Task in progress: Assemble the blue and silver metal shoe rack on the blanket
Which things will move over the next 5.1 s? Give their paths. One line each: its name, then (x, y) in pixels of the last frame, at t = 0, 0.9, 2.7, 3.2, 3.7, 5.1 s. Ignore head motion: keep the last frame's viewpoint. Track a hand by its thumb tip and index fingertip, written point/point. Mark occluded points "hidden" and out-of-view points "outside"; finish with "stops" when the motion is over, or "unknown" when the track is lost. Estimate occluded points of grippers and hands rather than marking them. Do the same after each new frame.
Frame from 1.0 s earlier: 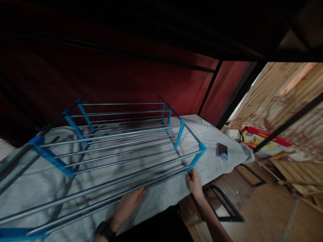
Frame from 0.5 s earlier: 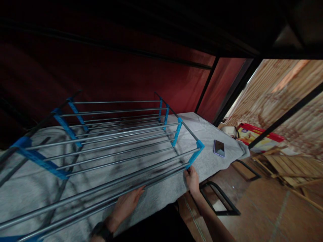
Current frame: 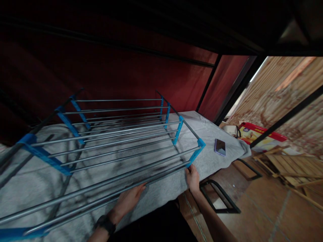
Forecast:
blue and silver metal shoe rack: (125, 146) (124, 147) (131, 151) (135, 152) (135, 151) (123, 149)

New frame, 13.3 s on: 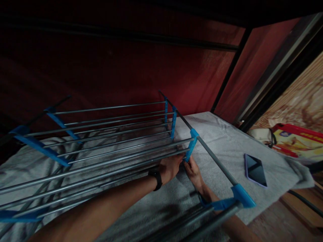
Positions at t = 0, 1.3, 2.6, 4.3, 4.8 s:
left hand: (182, 160)/(188, 156) (183, 158)/(188, 157) (176, 163)/(174, 165) (166, 166)/(169, 162) (170, 167)/(171, 163)

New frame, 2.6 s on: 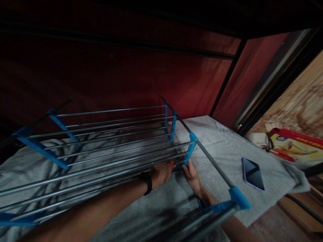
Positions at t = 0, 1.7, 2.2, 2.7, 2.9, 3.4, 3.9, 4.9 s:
left hand: (175, 166)/(173, 168) (166, 169)/(169, 165) (169, 170)/(170, 166) (155, 188)/(166, 183) (157, 182)/(163, 182) (161, 178)/(163, 180) (161, 177)/(165, 174) (162, 177)/(165, 174)
right hand: (184, 166)/(183, 155) (182, 166)/(183, 155) (183, 167)/(183, 155) (185, 174)/(180, 159) (185, 173)/(181, 162) (182, 170)/(180, 161) stops

